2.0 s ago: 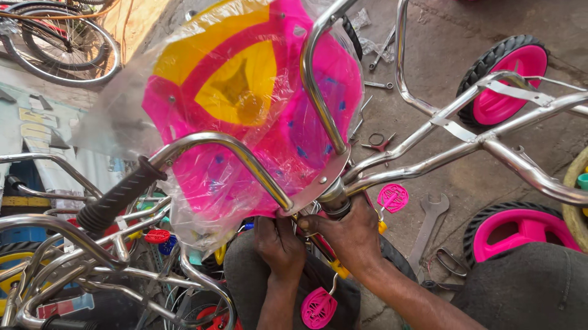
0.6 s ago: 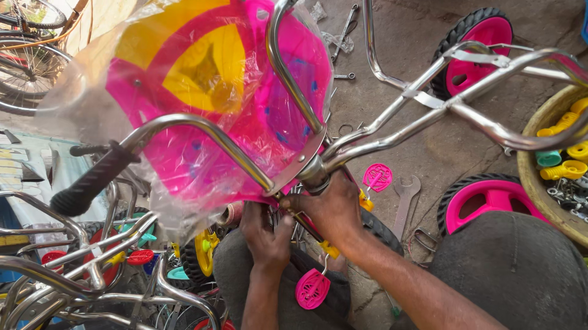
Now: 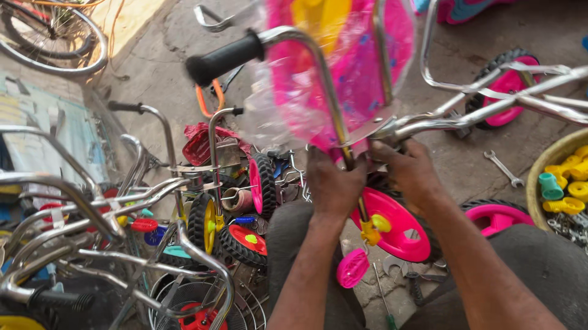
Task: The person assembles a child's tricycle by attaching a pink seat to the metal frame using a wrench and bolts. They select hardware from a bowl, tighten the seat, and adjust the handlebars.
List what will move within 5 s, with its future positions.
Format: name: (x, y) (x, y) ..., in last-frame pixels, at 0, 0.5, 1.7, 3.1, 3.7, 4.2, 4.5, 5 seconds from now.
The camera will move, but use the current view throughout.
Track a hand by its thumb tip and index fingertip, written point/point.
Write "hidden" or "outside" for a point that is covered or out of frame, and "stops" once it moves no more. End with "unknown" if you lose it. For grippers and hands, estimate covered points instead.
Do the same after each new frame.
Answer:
chrome tricycle with pink wheels: (386, 134) (390, 133) (404, 121) (393, 133) (445, 141) (459, 146) (481, 163) (499, 163)
pink and yellow plastic panel in clear wrap: (335, 64) (354, 64) (364, 36) (350, 25) (379, 75) (401, 74) (462, 38) (491, 35)
left hand: (362, 155)/(339, 148) (365, 156)/(337, 142) (366, 144)/(341, 138) (365, 144)/(333, 148) (364, 142)/(350, 139) (357, 144)/(351, 139) (383, 171)/(386, 164) (389, 183)/(374, 156)
right hand: (378, 147)/(377, 153) (389, 141)/(390, 148) (385, 130)/(387, 142) (412, 129)/(377, 144) (386, 145)/(372, 143) (406, 142)/(384, 137) (431, 147)/(414, 145) (471, 152)/(457, 160)

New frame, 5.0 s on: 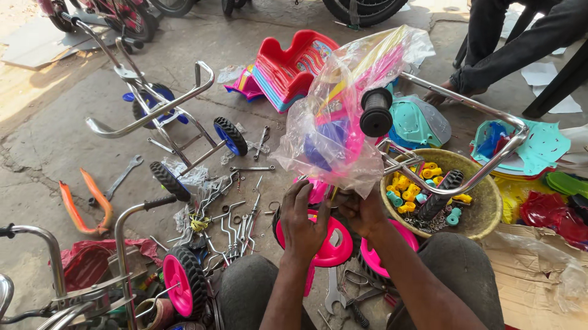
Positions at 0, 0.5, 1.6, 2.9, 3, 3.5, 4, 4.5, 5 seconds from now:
chrome tricycle with pink wheels: (372, 172) (372, 173) (377, 179) (375, 189) (378, 188) (359, 173) (350, 170) (349, 172) (344, 174)
pink and yellow plastic panel in clear wrap: (342, 115) (342, 112) (347, 120) (345, 132) (347, 130) (330, 114) (317, 114) stops
left hand: (326, 201)/(311, 186) (322, 190)/(313, 183) (327, 189)/(326, 186) (326, 198)/(327, 197) (326, 199)/(327, 193) (330, 214)/(312, 186) (322, 186)/(309, 176) (329, 186)/(313, 179) (318, 188)/(312, 188)
right hand: (357, 176)/(352, 184) (364, 176)/(350, 181) (346, 197)/(341, 199) (342, 218)/(340, 206) (345, 218)/(343, 207) (338, 195)/(332, 194) (326, 185)/(322, 186) (340, 178)/(335, 186) (327, 189)/(321, 189)

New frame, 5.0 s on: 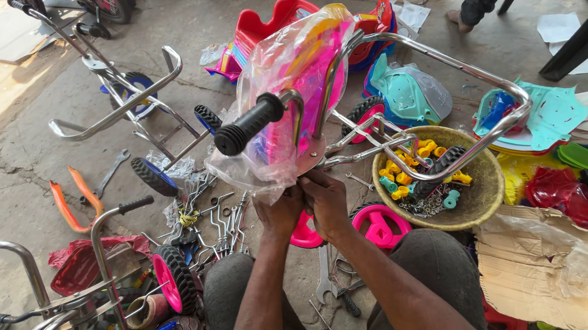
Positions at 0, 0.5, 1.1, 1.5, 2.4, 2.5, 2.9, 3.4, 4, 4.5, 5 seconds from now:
chrome tricycle with pink wheels: (323, 163) (318, 165) (324, 146) (269, 181) (270, 187) (269, 190) (266, 198) (262, 200) (261, 202) stops
pink and yellow plastic panel in clear wrap: (289, 101) (293, 104) (291, 84) (216, 117) (229, 179) (231, 183) (230, 191) (230, 192) (230, 194) stops
left hand: (295, 179)/(290, 179) (301, 180)/(290, 179) (289, 158)/(276, 148) (244, 193)/(237, 192) (265, 212)/(266, 214) (263, 210)/(263, 212) (263, 218)/(264, 221) (258, 216)/(258, 218) (258, 218)/(259, 220) (245, 230)/(260, 231) (253, 229)/(257, 235)
right hand: (304, 180)/(298, 180) (310, 183)/(303, 179) (320, 144)/(319, 122) (262, 174)/(258, 159) (252, 194)/(254, 185) (253, 197)/(255, 188) (255, 205)/(256, 194) (255, 207)/(255, 192) stops

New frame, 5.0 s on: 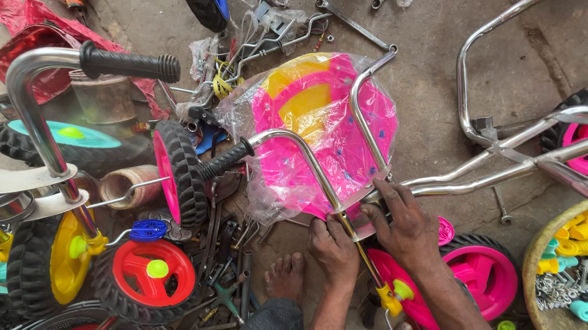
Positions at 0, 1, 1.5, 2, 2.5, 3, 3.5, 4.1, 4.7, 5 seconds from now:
chrome tricycle with pink wheels: (373, 200) (382, 193) (378, 186) (377, 191) (363, 204) (365, 204) (364, 196) stops
pink and yellow plastic panel in clear wrap: (323, 133) (326, 128) (324, 121) (323, 119) (317, 121) (322, 117) (325, 103) (323, 107) (328, 111) (331, 110)
thin metal wrench: hidden hidden hidden hidden hidden hidden (410, 283) (371, 227) (360, 217) (364, 218)
left hand: (331, 217)/(331, 224) (358, 210)/(338, 205) (353, 207)/(339, 202) (347, 204)/(335, 200) (320, 227)/(308, 224) (328, 217)/(319, 213) (331, 207)/(318, 204) (331, 207)/(321, 193) (336, 205)/(322, 195) (335, 206)/(323, 199)
right hand: (365, 210)/(378, 182) (370, 205)/(383, 178) (371, 201)/(379, 172) outside (314, 251)/(311, 241) (337, 268)/(335, 253) (423, 310)/(417, 280) (413, 260)/(399, 235) (395, 246)/(388, 224) (401, 244)/(392, 222)

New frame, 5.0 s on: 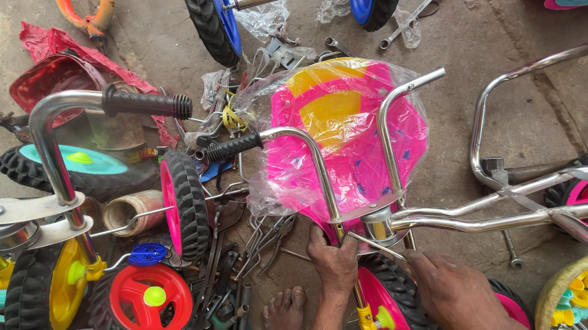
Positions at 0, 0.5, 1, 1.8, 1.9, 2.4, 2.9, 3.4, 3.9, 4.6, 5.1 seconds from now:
chrome tricycle with pink wheels: (380, 225) (379, 227) (374, 225) (373, 232) (373, 231) (374, 233) (372, 234) (371, 237) (381, 237) stops
pink and yellow plastic panel in clear wrap: (346, 138) (344, 137) (339, 138) (333, 146) (332, 144) (329, 154) (328, 156) (322, 166) (335, 162) (334, 168) (334, 168)
thin metal wrench: (378, 247) (422, 212) (420, 225) (422, 231) (423, 224) (436, 214) (430, 209) (429, 208) hidden hidden hidden
left hand: (350, 232)/(338, 225) (342, 234)/(339, 224) (316, 225)/(331, 225) (313, 226)/(330, 230) (312, 226)/(329, 232) (314, 223)/(328, 229) (318, 226)/(327, 234) (341, 242)/(333, 229) (320, 229)/(333, 230) (232, 255)/(240, 252) (323, 239)/(320, 246)
right hand: (417, 276)/(407, 251) (430, 235)/(436, 212) (435, 232)/(431, 210) (429, 232)/(429, 212) (430, 230)/(430, 213) (423, 234)/(433, 215) (420, 232)/(433, 217) (418, 235)/(435, 221) outside (276, 246)/(285, 242) (304, 254)/(296, 246)

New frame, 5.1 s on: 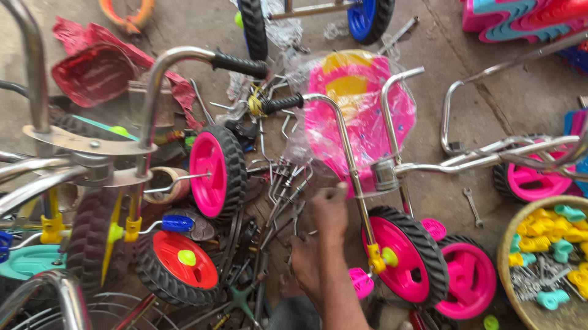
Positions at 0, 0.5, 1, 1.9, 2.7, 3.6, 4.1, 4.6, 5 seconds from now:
pink and yellow plastic panel in clear wrap: (358, 116) (366, 121) (365, 114) (354, 124) stops
silver pliers: hidden (300, 282) (456, 327) (350, 208) (348, 206) (350, 198) (349, 203) stops
left hand: (342, 184)/(337, 194) (348, 208)/(345, 216) (317, 264)/(315, 252) stops
right hand: (321, 205)/(315, 198) (357, 228)/(352, 222) (388, 241)/(373, 228) (359, 227)/(334, 209) (361, 205)/(336, 200) (352, 206)/(337, 200) (347, 214)/(340, 215) (349, 224)/(337, 207) (347, 214)/(336, 200)

